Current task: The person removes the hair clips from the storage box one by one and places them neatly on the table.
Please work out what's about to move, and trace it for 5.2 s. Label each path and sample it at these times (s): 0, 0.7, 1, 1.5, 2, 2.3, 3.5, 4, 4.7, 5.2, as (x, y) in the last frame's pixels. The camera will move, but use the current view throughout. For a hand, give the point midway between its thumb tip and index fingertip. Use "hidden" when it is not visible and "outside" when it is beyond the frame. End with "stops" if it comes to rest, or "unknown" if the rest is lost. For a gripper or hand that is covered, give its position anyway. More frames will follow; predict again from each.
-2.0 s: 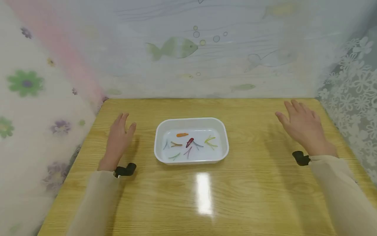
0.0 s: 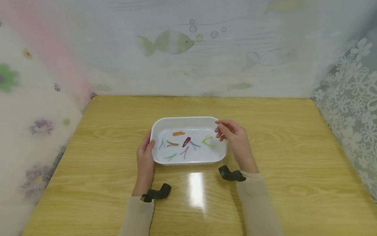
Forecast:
pink hair clip: (185, 152) (185, 152) (185, 152) (185, 152) hidden hidden (194, 139) (193, 137) (194, 137) (204, 133)
right hand: (216, 124) (192, 133) (187, 136) (184, 149) (189, 152) (190, 150) (192, 138) (191, 135) (193, 135) (203, 129)

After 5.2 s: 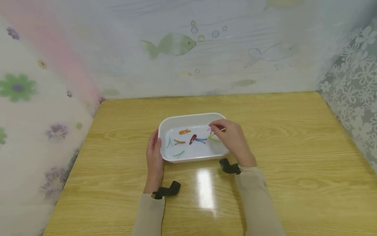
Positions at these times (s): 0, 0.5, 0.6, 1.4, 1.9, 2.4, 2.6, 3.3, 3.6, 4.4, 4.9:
pink hair clip: (210, 130) (219, 125) (221, 125) (229, 121) (238, 120) (243, 124) (243, 125) (243, 129) stops
right hand: (209, 127) (219, 123) (221, 122) (231, 122) (239, 121) (244, 123) (244, 125) (244, 129) (245, 129) (247, 125) (248, 122)

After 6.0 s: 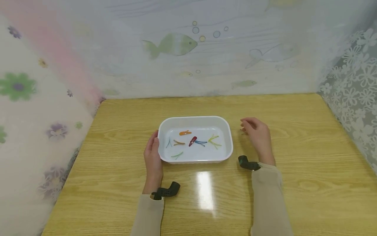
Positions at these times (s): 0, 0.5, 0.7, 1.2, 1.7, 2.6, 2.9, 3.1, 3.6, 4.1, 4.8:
yellow hair clip: (215, 144) (215, 144) (215, 144) (215, 144) hidden hidden hidden hidden hidden hidden (202, 140)
right hand: (241, 120) (234, 119) (229, 120) (215, 125) (205, 131) (204, 138) (204, 139) (204, 140) (204, 142) (202, 140) (201, 139)

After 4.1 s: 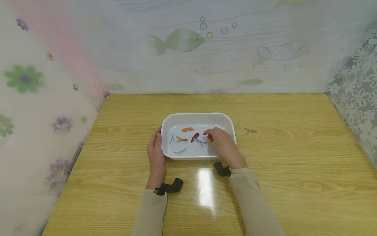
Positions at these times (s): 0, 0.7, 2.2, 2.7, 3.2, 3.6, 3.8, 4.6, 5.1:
yellow hair clip: hidden (206, 138) (214, 131) (219, 128) (224, 126) (230, 124) (232, 125) (244, 124) (250, 123)
right hand: (206, 138) (205, 137) (214, 130) (221, 128) (225, 124) (233, 123) (235, 123) (245, 124) (252, 123)

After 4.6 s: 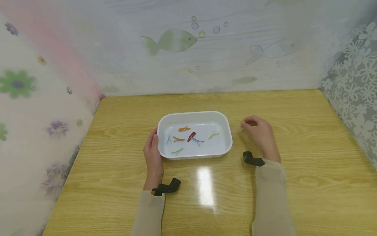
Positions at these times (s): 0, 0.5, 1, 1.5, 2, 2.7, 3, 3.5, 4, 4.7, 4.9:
yellow hair clip: (239, 123) (246, 121) (250, 122) (252, 126) stops
right hand: (240, 122) (247, 121) (253, 122) (254, 126) (254, 127) (253, 128) (253, 128) (256, 121) (253, 117) (247, 113) (243, 113)

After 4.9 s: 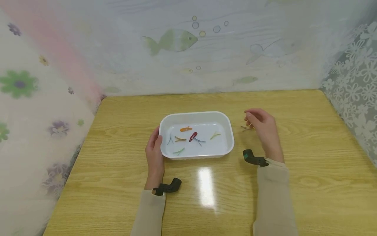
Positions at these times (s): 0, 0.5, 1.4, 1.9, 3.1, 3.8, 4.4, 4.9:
yellow hair clip: (216, 135) (216, 135) (216, 135) hidden hidden (208, 133) (210, 132) (218, 129)
right hand: (244, 113) (230, 116) (210, 129) (211, 132) (205, 136) (202, 131) (205, 127) (214, 124)

